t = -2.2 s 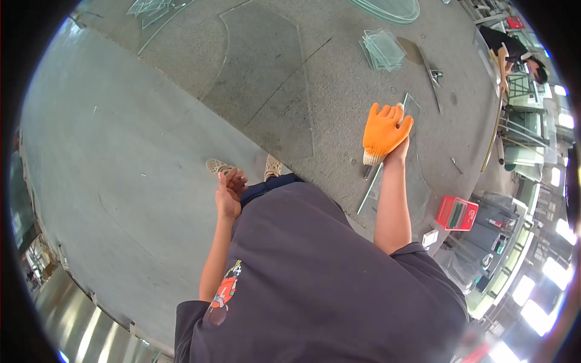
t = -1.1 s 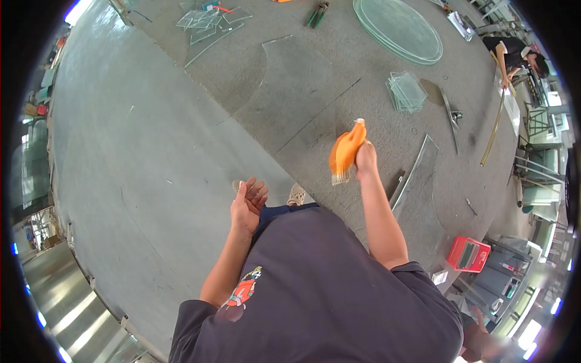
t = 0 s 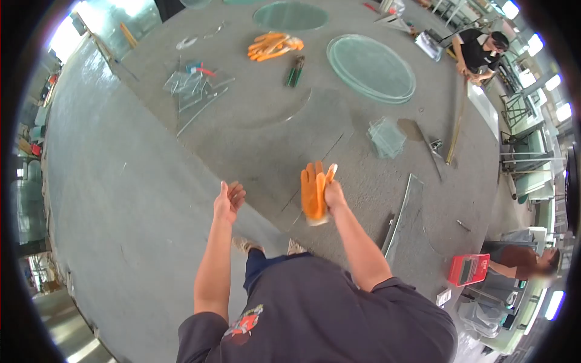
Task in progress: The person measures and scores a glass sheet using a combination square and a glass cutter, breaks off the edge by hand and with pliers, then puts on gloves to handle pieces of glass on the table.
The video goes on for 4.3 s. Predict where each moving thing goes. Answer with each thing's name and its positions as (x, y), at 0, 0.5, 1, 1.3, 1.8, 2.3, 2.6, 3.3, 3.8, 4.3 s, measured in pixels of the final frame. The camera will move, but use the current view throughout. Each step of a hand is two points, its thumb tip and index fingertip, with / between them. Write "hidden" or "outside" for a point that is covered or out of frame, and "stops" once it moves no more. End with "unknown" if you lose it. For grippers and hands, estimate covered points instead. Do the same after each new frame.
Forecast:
orange and white work glove: (314, 192) (350, 217) (345, 211) (368, 173) (340, 198) (341, 206) stops
combination square: (432, 148) (432, 148) (432, 148) (432, 148) (432, 148) (432, 148) (432, 148) (433, 145) (433, 142) (380, 169)
left hand: (222, 182)/(237, 183) (212, 183)/(225, 188) (207, 230)/(224, 229) (233, 270)/(243, 275) (240, 245)/(242, 246) (240, 282)/(239, 286) (243, 282)/(239, 286) (263, 242)/(258, 247) (248, 268)/(242, 272) (368, 184)/(358, 171)
right hand: (321, 179)/(316, 181) (352, 195)/(347, 207) (351, 188)/(341, 196) (364, 167)/(374, 168) (338, 206)/(342, 195) (391, 193)/(392, 195) (429, 165)/(434, 166) (430, 165)/(436, 163) (431, 159)/(434, 160) (377, 196)/(370, 201)

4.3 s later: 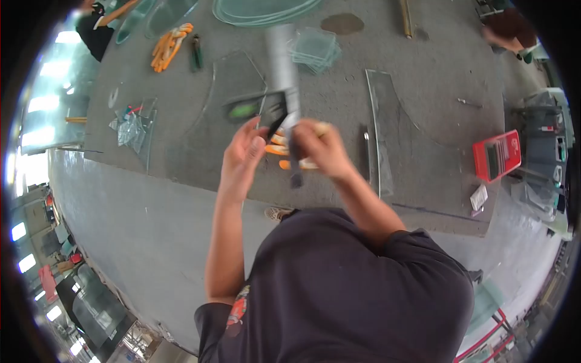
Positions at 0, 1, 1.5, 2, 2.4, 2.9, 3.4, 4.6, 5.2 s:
combination square: (280, 102) (190, 217) (182, 220) (180, 215) (185, 205) (182, 204) (181, 202) stops
black pen-style glass cutter: (367, 151) (250, 171) (189, 212) (191, 174) (185, 149) (204, 184) (229, 210) (178, 159) (175, 152)
large glass sheet with a curved cutout: (218, 127) (218, 127) (218, 127) (218, 127) (218, 127) (218, 127) (232, 144) (228, 137) (228, 137)
left hand: (256, 135)/(257, 120) (197, 222)/(174, 214) (196, 230)/(171, 219) (173, 214)/(178, 214) (173, 202)/(178, 204) (173, 202)/(177, 203) (172, 199)/(176, 201) stops
right hand: (297, 130)/(292, 142) (233, 154)/(236, 159) (175, 203)/(180, 205) (181, 170)/(179, 157) (182, 131)/(173, 137) (199, 169)/(193, 169) (242, 205)/(231, 215) (173, 168)/(178, 164) (167, 157)/(170, 153)

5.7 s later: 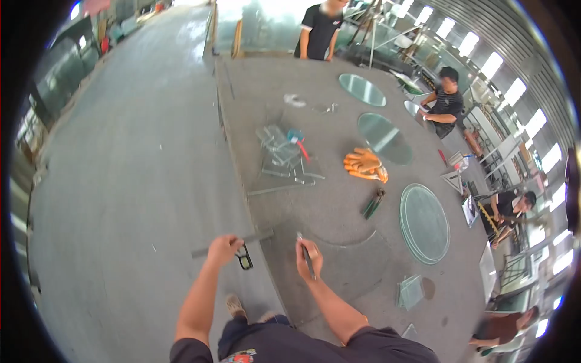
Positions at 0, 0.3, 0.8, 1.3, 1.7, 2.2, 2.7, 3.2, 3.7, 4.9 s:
combination square: (240, 250) (239, 246) (239, 246) (240, 246) (224, 257) (236, 288) (254, 283) (260, 285) (248, 281) (237, 273)
black pen-style glass cutter: (307, 258) (335, 275) (328, 276) (328, 277) (327, 276) (337, 276) (367, 302) stops
left hand: (242, 243)/(236, 244) (242, 240)/(237, 240) (241, 240)/(236, 240) (242, 240)/(236, 240) (221, 244)/(222, 252) (230, 273)/(237, 279) (247, 265)/(253, 278) (254, 263)/(259, 277) (239, 261)/(247, 274) (230, 265)/(235, 267)
right hand: (299, 244)/(301, 241) (332, 261)/(334, 259) (329, 263)/(330, 259) (328, 263)/(329, 260) (328, 263)/(330, 259) (332, 262)/(332, 259) (372, 291)/(376, 288) stops

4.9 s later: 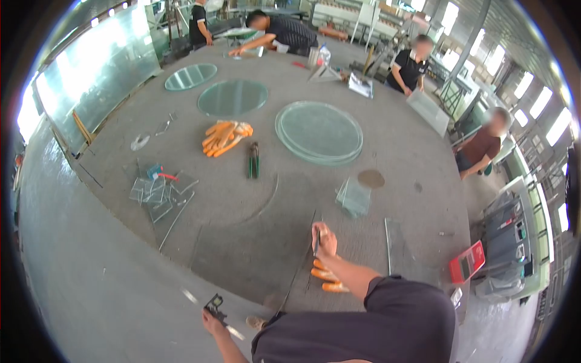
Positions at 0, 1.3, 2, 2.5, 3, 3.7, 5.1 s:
combination square: (213, 310) (202, 296) (195, 287) (195, 286) (193, 284) (193, 286) (201, 291)
black pen-style glass cutter: (317, 242) (264, 252) (236, 250) (217, 239) (214, 250) stops
left hand: (202, 309)/(208, 307) (194, 292)/(194, 293) (188, 278)/(189, 281) (188, 279)/(188, 282) (187, 279)/(187, 282) (187, 278)/(188, 282) (196, 284)/(197, 287)
right hand: (315, 229)/(316, 227) (243, 250)/(242, 244) (220, 251)/(220, 251) (203, 247)/(205, 244) (203, 249)/(199, 246) (201, 250)/(199, 247) (205, 256)/(206, 255)

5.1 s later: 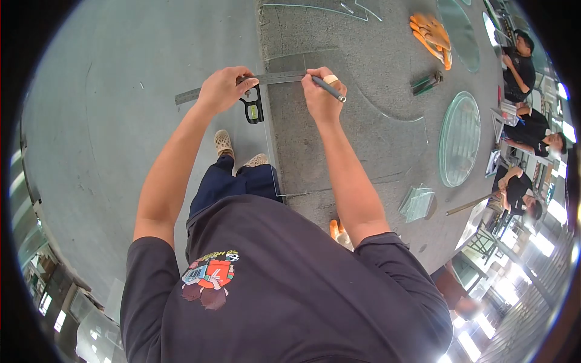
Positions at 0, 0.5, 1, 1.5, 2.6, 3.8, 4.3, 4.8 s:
combination square: (249, 93) (245, 96) (246, 97) (249, 100) (253, 114) (264, 182) (270, 200) (330, 228)
black pen-style glass cutter: (327, 87) (308, 91) (309, 91) (324, 93) (331, 107) (334, 182) (330, 202) (381, 259)
left hand: (256, 80)/(249, 82) (258, 86)/(251, 84) (256, 88)/(249, 85) (256, 84)/(249, 79) (260, 102)/(252, 101) (274, 184)/(260, 178) (279, 209)/(265, 203) (336, 235)/(326, 225)
right hand: (309, 75)/(309, 75) (311, 87)/(314, 84) (310, 88)/(313, 85) (311, 84)/(319, 87) (312, 98)/(313, 97) (319, 181)/(320, 178) (318, 204)/(319, 201) (383, 250)/(385, 247)

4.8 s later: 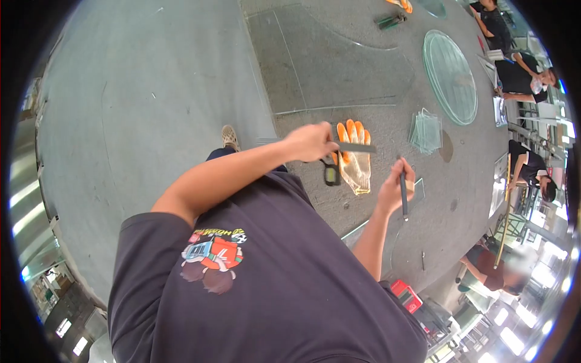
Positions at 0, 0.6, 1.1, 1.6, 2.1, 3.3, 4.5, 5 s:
combination square: (332, 156) (348, 165) stops
black pen-style glass cutter: (403, 189) (379, 188) (389, 146) stops
large glass sheet with a curved cutout: (329, 68) (329, 68) (329, 70) (301, 75) (306, 78) (313, 76) (355, 72) (355, 72)
narrow glass strip: hidden hidden hidden hidden (252, 89) (241, 93) outside outside
left hand: (335, 147)/(323, 141) (302, 90)/(290, 83) (259, 69)/(258, 81) (227, 68)/(239, 86) (227, 63)/(239, 82) (216, 72)/(234, 95) (348, 46)/(340, 74) (220, 73)/(225, 85)
right hand: (399, 162)/(400, 161) (379, 162)/(381, 164) (401, 147)/(399, 132) (305, 64)/(317, 46) (305, 58)/(317, 41) (305, 66)/(317, 47) (354, 140)/(354, 133) (421, 223)/(420, 223)

